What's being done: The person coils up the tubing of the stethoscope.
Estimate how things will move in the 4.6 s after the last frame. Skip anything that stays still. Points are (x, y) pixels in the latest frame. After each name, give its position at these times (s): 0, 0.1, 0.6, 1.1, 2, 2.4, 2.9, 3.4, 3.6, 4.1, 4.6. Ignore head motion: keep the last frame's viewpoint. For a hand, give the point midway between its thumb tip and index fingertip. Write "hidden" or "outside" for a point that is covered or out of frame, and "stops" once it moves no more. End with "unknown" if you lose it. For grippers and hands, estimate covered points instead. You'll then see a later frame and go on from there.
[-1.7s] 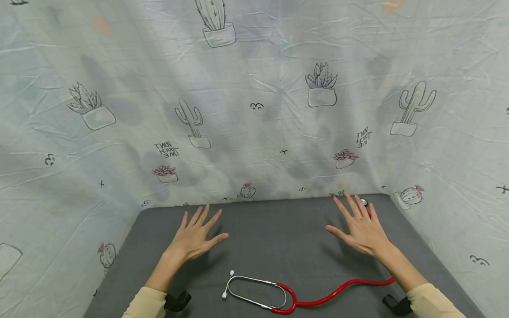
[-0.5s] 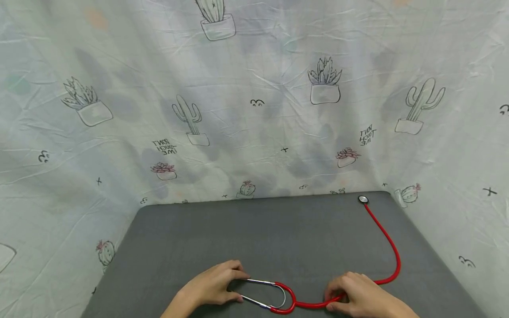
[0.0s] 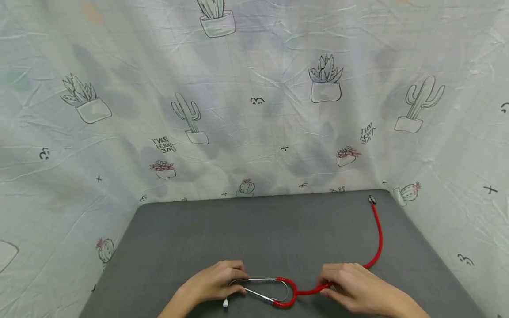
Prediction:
red stethoscope: (295, 292) (297, 289) (303, 294) (299, 260) (284, 226) (275, 223) (272, 229) (279, 250) (286, 254) (291, 253) (285, 239)
left hand: (246, 292) (247, 291) (255, 298) (252, 277) (248, 247) (243, 243) (239, 247) (250, 263) (255, 272) (258, 274) (254, 255)
right hand: (319, 296) (315, 293) (284, 274) (272, 248) (264, 264) (271, 276) (276, 274) (275, 254) (277, 241) (278, 231) (272, 234)

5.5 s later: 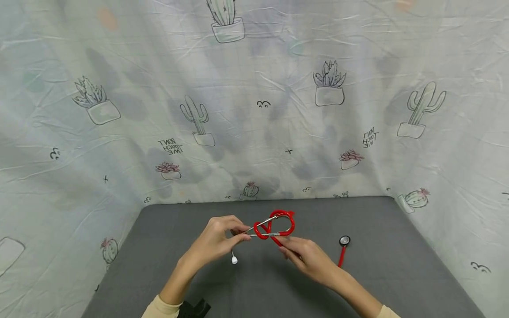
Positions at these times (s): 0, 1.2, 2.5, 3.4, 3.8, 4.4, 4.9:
red stethoscope: (272, 224) (257, 221) (270, 241) (286, 253) (283, 246) (278, 232) (273, 226)
left hand: (247, 238) (236, 236) (252, 252) (262, 265) (259, 255) (256, 243) (252, 237)
right hand: (274, 249) (284, 275) (277, 243) (283, 224) (279, 230) (277, 237) (275, 245)

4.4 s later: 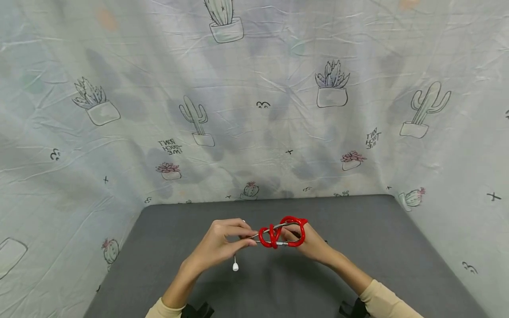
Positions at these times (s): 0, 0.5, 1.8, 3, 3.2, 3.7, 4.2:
red stethoscope: (277, 233) (272, 227) (264, 224) (262, 227) (263, 231) (275, 254) (283, 262)
left hand: (254, 244) (251, 237) (244, 236) (243, 239) (245, 243) (257, 259) (258, 272)
right hand: (276, 238) (274, 246) (269, 259) (276, 269) (278, 265) (281, 257) (285, 246)

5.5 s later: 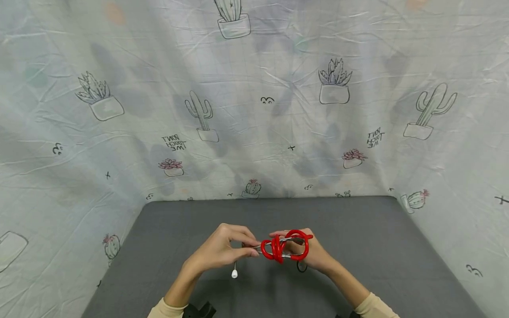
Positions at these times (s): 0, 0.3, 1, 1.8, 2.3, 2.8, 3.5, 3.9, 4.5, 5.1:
red stethoscope: (279, 246) (277, 240) (270, 229) (268, 227) (268, 225) (269, 232) (273, 242) (275, 240) (277, 236) (280, 235)
left hand: (257, 255) (255, 248) (251, 241) (248, 238) (250, 237) (251, 243) (256, 252) (259, 250) (260, 247) (263, 245)
right hand: (272, 241) (273, 249) (269, 254) (276, 255) (277, 254) (273, 268) (277, 251) (281, 238) (283, 230) (287, 231)

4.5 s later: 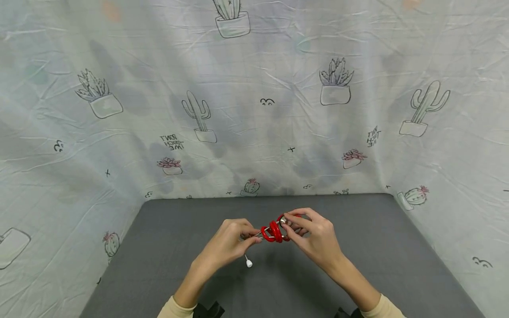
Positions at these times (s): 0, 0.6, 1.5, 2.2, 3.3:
red stethoscope: (275, 231) (278, 230) (279, 225) (278, 230) (276, 263)
left hand: (259, 242) (262, 240) (262, 236) (261, 241) (258, 269)
right hand: (282, 225) (285, 227) (292, 220) (292, 221) (289, 256)

